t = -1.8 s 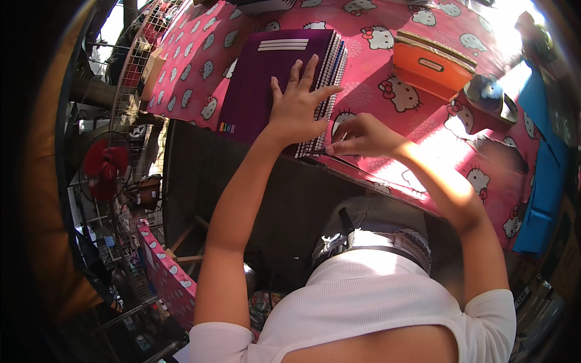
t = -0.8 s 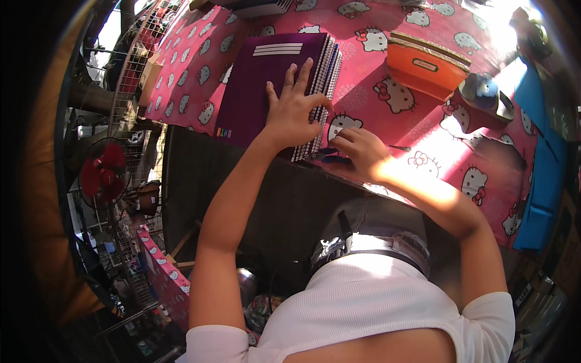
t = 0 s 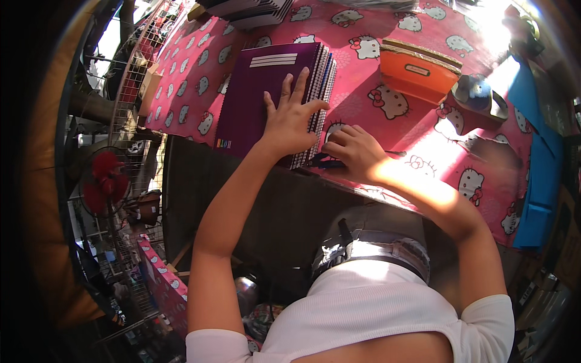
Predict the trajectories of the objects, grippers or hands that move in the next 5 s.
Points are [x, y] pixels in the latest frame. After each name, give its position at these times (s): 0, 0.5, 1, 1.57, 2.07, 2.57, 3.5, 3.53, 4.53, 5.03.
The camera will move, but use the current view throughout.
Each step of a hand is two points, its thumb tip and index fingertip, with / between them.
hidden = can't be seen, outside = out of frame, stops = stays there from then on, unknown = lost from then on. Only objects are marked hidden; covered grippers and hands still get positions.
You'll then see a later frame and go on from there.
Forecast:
blue-handled pliers: [326, 161] [336, 167] [338, 165] [329, 160] [332, 160] [333, 160] [329, 163] [329, 162] [336, 160] [340, 159]
left hand: [310, 133]/[325, 105] [313, 133]/[325, 106] [319, 136]/[326, 105] [313, 124]/[325, 105] [314, 124]/[326, 106] [314, 134]/[324, 106] [303, 156]/[312, 152] [303, 156]/[312, 152] [302, 161]/[311, 153] [202, 105]/[210, 106]
right hand: [331, 171]/[328, 149] [325, 166]/[340, 161] [326, 166]/[337, 158] [330, 167]/[339, 155] [337, 172]/[337, 148] [338, 170]/[339, 148] [329, 169]/[330, 150] [330, 170]/[331, 151] [321, 172]/[329, 155] [346, 167]/[352, 150]

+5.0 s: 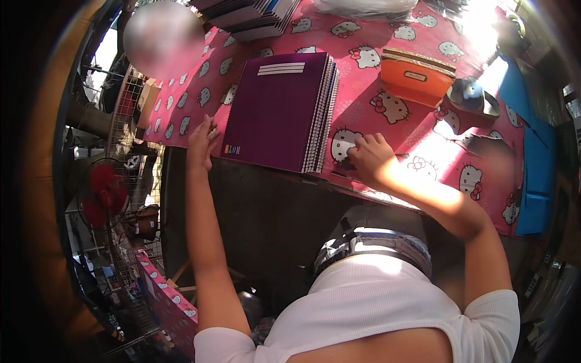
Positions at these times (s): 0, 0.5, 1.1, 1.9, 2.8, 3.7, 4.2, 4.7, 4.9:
stack of purple spiral notebooks: [280, 112] [283, 113] [304, 92] [293, 88] [285, 111] stops
blue-handled pliers: [346, 164] [386, 154] [386, 154] [386, 154] [386, 154] [392, 146] [340, 155] stops
left hand: [207, 115]/[214, 116] [223, 134]/[243, 126] [268, 142]/[285, 134] [239, 153]/[253, 144] [221, 148]/[241, 133] [314, 173]/[293, 167] [319, 169]/[307, 171] [318, 168]/[308, 172] [314, 168]/[305, 173]
right hand: [350, 172]/[355, 155] [332, 107]/[326, 110] [366, 32]/[353, 45] [356, 44]/[330, 66] [353, 109]/[334, 98] [398, 155]/[399, 135] [338, 164]/[337, 135] [337, 163]/[349, 134] [342, 173]/[362, 148]

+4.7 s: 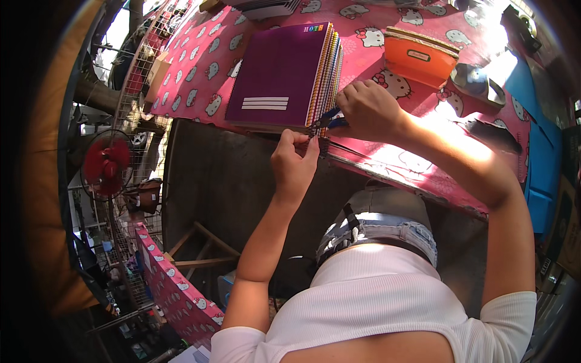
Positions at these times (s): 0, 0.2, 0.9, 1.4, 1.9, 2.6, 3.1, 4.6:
blue-handled pliers: [330, 120] [333, 124] [329, 122] [338, 124] [332, 128] [334, 130] [333, 129] [350, 129]
bunch of black spiral coil clippings: hidden hidden hidden [296, 144] [301, 145] [302, 148] [304, 147] [307, 149]
left hand: [314, 137]/[304, 139] [310, 136]/[301, 141] [314, 137]/[303, 141] [315, 138]/[297, 133] [316, 141]/[298, 136] [321, 142]/[310, 134] [321, 142]/[312, 138] [321, 143]/[318, 141]
right hand: [334, 133]/[347, 106] [338, 143]/[361, 121] [334, 135]/[343, 101] [340, 137]/[352, 105] [334, 140]/[349, 111] [336, 141]/[351, 113] [336, 139]/[350, 113] [352, 141]/[364, 118]

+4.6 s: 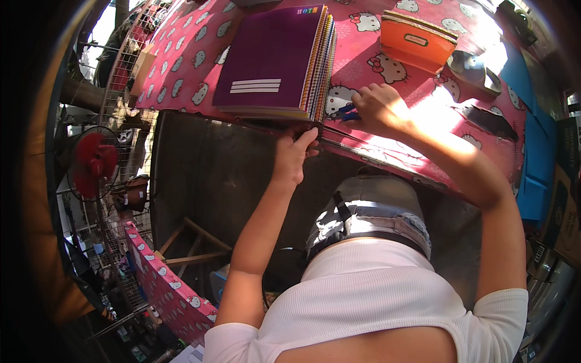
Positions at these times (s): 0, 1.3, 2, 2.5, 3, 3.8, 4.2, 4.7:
blue-handled pliers: [347, 113] [348, 113] [337, 118] [337, 117] [345, 117] [389, 120] [402, 122] [402, 121]
bunch of black spiral coil clippings: [300, 134] [306, 137] [308, 137] [312, 135] [306, 142] [328, 149] outside hidden
left hand: [316, 128]/[311, 126] [321, 131]/[316, 128] [325, 129]/[322, 129] [325, 131]/[318, 129] [316, 135]/[310, 134] [342, 146]/[344, 146] outside outside
right hand: [348, 126]/[360, 102] [349, 122]/[362, 103] [343, 131]/[354, 112] [344, 126]/[351, 104] [346, 127]/[358, 109] [390, 132]/[393, 97] [395, 132]/[401, 102] [400, 132]/[405, 101]

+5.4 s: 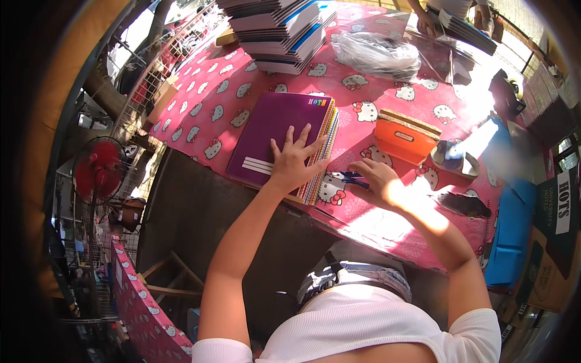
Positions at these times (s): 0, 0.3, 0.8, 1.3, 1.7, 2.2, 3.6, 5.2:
blue-handled pliers: [351, 178] [328, 193] [330, 209] [325, 197] [330, 208] [327, 201] stops
left hand: [325, 163]/[323, 137] [318, 161]/[324, 149] [320, 173]/[332, 151] [316, 172]/[330, 148] [316, 174]/[330, 150] [311, 176]/[327, 151] [313, 177]/[328, 156] [314, 180]/[325, 155]
right hand: [350, 189]/[350, 170] [331, 203]/[327, 180] [323, 199]/[328, 206] [327, 207]/[325, 185] [324, 202]/[329, 205] [326, 209]/[328, 195] [329, 210]/[327, 191] [331, 208]/[332, 193]

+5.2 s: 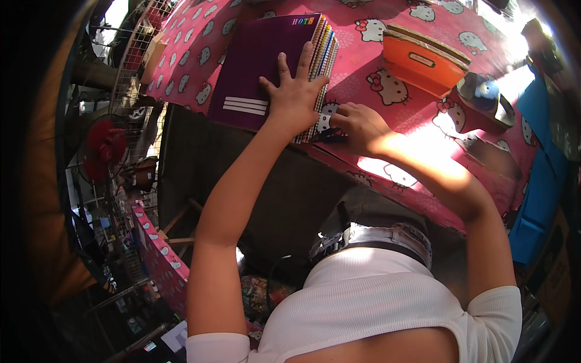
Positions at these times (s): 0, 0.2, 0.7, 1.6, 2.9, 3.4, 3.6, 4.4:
blue-handled pliers: [331, 135] [342, 142] [333, 133] [333, 136] [331, 136] [335, 135] [337, 133] [384, 127]
right hand: [335, 144]/[335, 126] [330, 139]/[342, 130] [340, 144]/[341, 124] [340, 137]/[339, 123] [333, 140]/[343, 125] [338, 147]/[342, 130] [339, 138]/[338, 119] [379, 140]/[388, 117]

